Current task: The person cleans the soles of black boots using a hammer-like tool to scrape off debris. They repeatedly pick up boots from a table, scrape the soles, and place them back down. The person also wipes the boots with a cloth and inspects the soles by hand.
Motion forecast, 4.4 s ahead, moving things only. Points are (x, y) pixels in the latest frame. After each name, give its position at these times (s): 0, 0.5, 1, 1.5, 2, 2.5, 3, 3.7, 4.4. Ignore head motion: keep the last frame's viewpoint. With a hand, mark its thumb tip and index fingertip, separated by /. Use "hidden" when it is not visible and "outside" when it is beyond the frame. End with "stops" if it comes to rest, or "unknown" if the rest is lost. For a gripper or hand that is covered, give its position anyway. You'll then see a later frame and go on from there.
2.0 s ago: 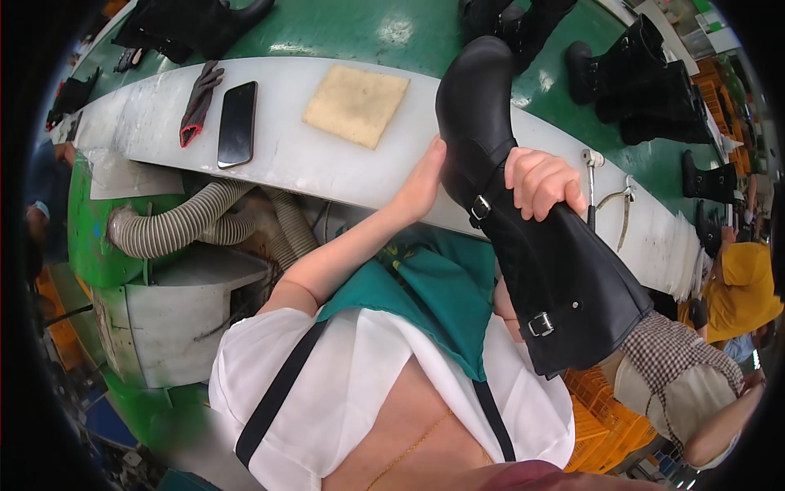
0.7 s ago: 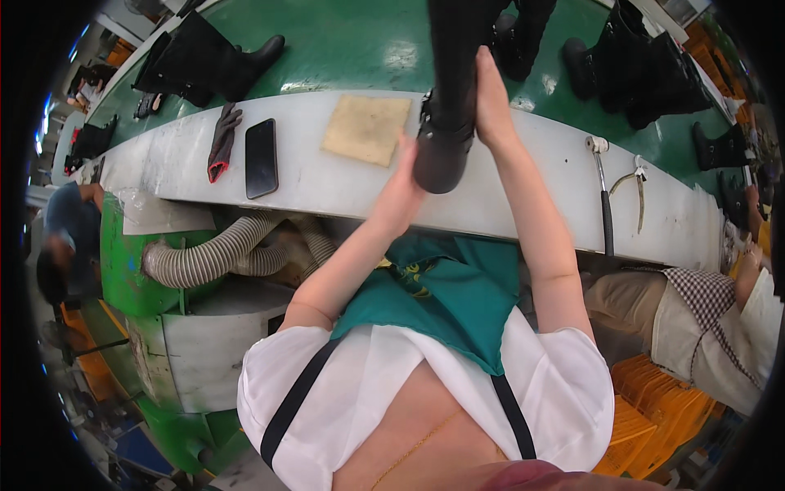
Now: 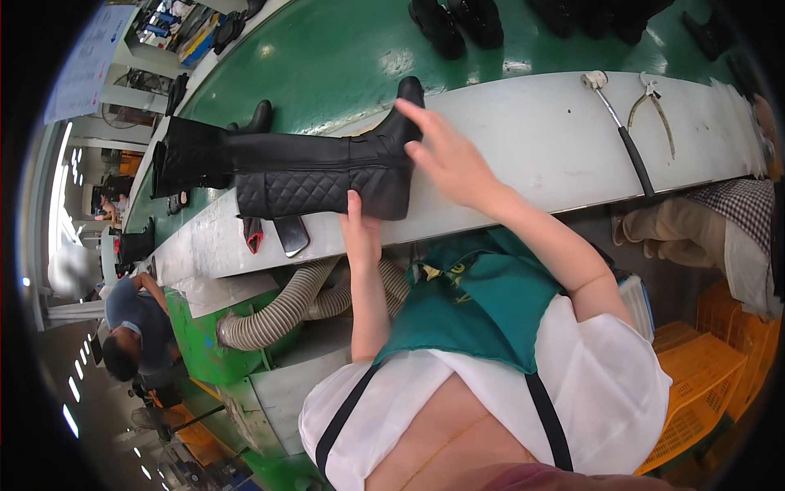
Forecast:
black quilted buckle boot: (337, 166) (348, 166) (350, 152) (360, 161) (366, 170) (326, 90) outside (352, 72) (352, 72)
black quilted buckle boot: (202, 147) (202, 147) (202, 147) (202, 147) (202, 147) (202, 147) (202, 147) (202, 147) (268, 113)
left hand: (350, 192)/(361, 176) (332, 191)/(357, 176) (318, 186)/(347, 160) (330, 185)/(364, 157) (392, 216)/(376, 172) (317, 111)/(338, 90) (366, 42)/(355, 43) (255, 150)/(257, 167) (207, 123)/(223, 129)
right hand: (416, 145)/(407, 102) (485, 138)/(479, 107) (460, 138)/(445, 115) (424, 140)/(405, 129) (502, 74)/(473, 52) (484, 116)/(506, 78) (468, 161)/(472, 108) (480, 160)/(475, 109) (472, 151)/(465, 112)

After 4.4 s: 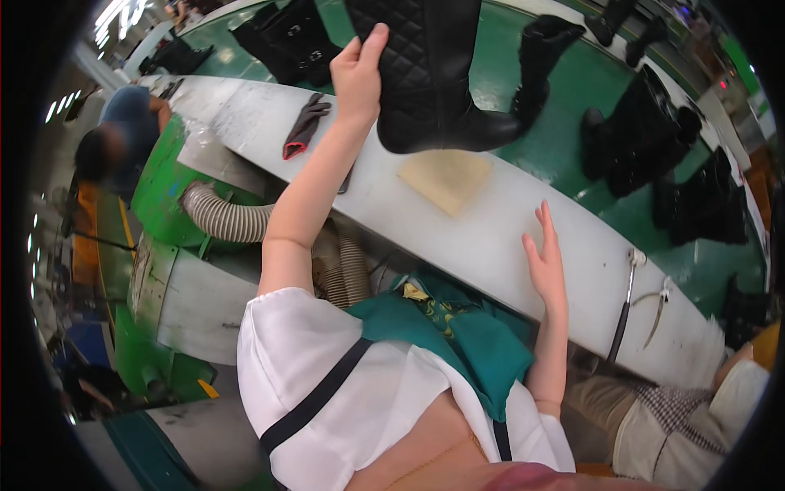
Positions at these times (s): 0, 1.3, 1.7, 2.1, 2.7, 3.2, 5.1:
black quilted buckle boot: (432, 74) (580, 295) (587, 295) (572, 282) (559, 286) (583, 290) (556, 227)
white-headed hammer with black grip: (627, 303) (627, 303) (627, 303) (627, 303) (627, 303) hidden (594, 307)
left hand: (385, 29)/(388, 46) (517, 194)/(532, 182) (527, 193)/(547, 194) (534, 209)/(544, 192) (537, 214)/(545, 189) (498, 233)/(518, 191) (510, 278)/(531, 242)
right hand: (529, 236)/(546, 206) (605, 298)/(593, 301) (624, 297)/(603, 305) (615, 274)/(609, 293) (601, 272)/(594, 292) (604, 239)/(606, 267) (568, 360)/(588, 333)

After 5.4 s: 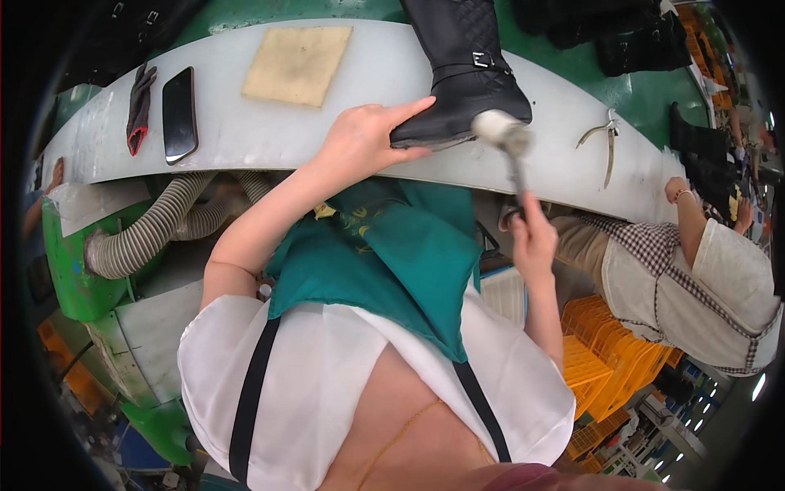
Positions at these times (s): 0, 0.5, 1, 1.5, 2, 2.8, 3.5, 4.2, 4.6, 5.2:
black quilted buckle boot: (466, 71) (472, 71) (475, 63) (562, 58) outside outside outside stops
black quilted buckle boot: (135, 27) (135, 27) (135, 27) (135, 27) (135, 27) (135, 27) outside hidden (547, 138) (523, 154)
white-headed hammer with black grip: (515, 166) (587, 152) (604, 151) stops
left hand: (422, 154)/(435, 102) (423, 153)/(433, 97) (443, 154)/(460, 102) (412, 120)/(454, 91) (429, 88)/(424, 63) outside outside/(148, 7) outside (523, 228)/(523, 216) (439, 36)/outside
right hand: (518, 216)/(528, 187) (557, 199)/(576, 172) (568, 126)/(571, 106) (577, 86)/(564, 72) (407, 144)/(428, 99) (464, 131)/(459, 110) (463, 125)/(452, 115) (444, 19)/(422, 9) (504, 27)/(475, 86) (530, 93)/(501, 131)

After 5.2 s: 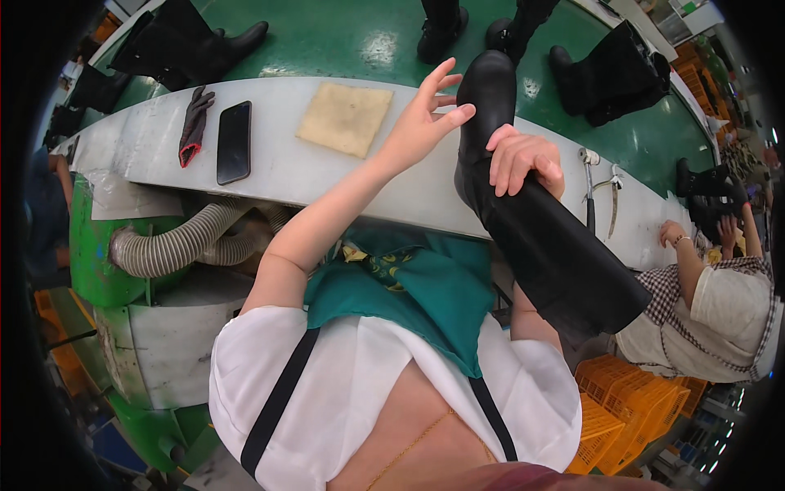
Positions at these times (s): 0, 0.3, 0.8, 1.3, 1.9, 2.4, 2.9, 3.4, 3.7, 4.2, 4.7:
black quilted buckle boot: (534, 209) (538, 205) (539, 207) (548, 223) (507, 87) (552, 134) (532, 118) (536, 120) (516, 132) (508, 146) (504, 143)
left hand: (471, 109)/(453, 64) (479, 103)/(467, 64) (477, 104)/(466, 69) (481, 115)/(481, 94) (448, 103)/(489, 121) (471, 122)/(454, 96) (474, 114)/(478, 96) (486, 129)/(489, 97) (442, 58)/(474, 52) (441, 73)/(456, 59) (436, 79)/(461, 67)
right hand: (540, 159)/(517, 191) (540, 162)/(521, 191) (539, 163)/(519, 192) (567, 176)/(537, 199) (546, 80)/(505, 59) (565, 174)/(538, 139) (574, 161)/(545, 137) (576, 173)/(552, 140) (564, 176)/(542, 148) (554, 180)/(531, 158) (549, 179)/(526, 157)

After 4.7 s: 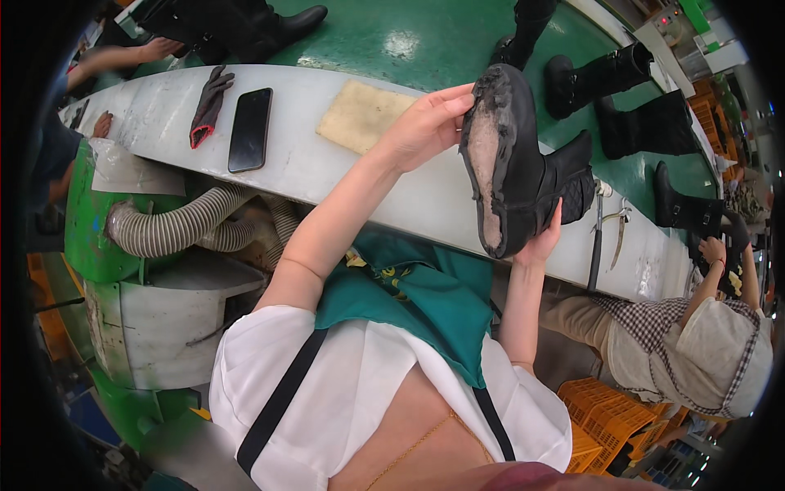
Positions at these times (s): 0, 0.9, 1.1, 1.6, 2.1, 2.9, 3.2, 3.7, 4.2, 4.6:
black quilted buckle boot: (525, 166) (527, 170) (530, 173) (530, 166) (507, 88) (506, 49) stops
black quilted buckle boot: (255, 27) (255, 27) (255, 27) (255, 27) (255, 27) (255, 27) (255, 27) outside (546, 125) (537, 230)
left hand: (470, 96)/(493, 86) (472, 112)/(496, 84) (482, 120)/(496, 81) (464, 97)/(470, 73) (475, 150)/(456, 96) (446, 47)/(439, 22) (272, 38)/(266, 46) outside (515, 197)/(506, 167) (499, 205)/(507, 184)
right hand: (558, 203)/(539, 178) (558, 204)/(541, 179) (558, 206)/(539, 177) (570, 201)/(552, 174) (460, 196)/(484, 138) (485, 198)/(480, 176) (482, 198)/(474, 177) (483, 195)/(474, 177) (532, 130)/(518, 109) (550, 191)/(534, 203)

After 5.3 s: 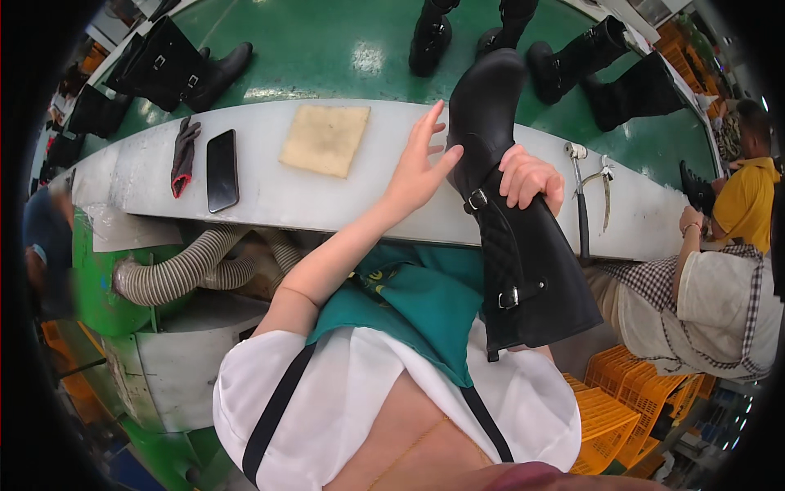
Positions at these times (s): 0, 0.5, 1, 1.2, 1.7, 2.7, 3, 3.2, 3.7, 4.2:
black quilted buckle boot: (515, 215) (519, 204) (507, 211) (509, 214) (454, 92) (332, 90) (333, 34) outside (370, 15) (370, 15)
black quilted buckle boot: (184, 68) (184, 68) (184, 68) (184, 68) (184, 68) (184, 68) (184, 68) (184, 68) (184, 68) (225, 17)
left hand: (457, 150)/(440, 105) (460, 174)/(441, 128) (453, 189)/(431, 127) (452, 182)/(437, 132) (405, 145)/(439, 152) (306, 137)/(323, 125) (298, 43)/(319, 38) (372, 20)/(364, 16) (229, 68)/(232, 68) (218, 27)/(212, 36)
right hand: (536, 221)/(526, 208) (564, 162)/(553, 195) (558, 162)/(549, 202) (561, 164)/(549, 204) (511, 89)/(465, 76) (402, 178)/(395, 146) (435, 179)/(426, 154) (437, 182)/(426, 160) (440, 186)/(428, 164) (441, 185)/(428, 168)

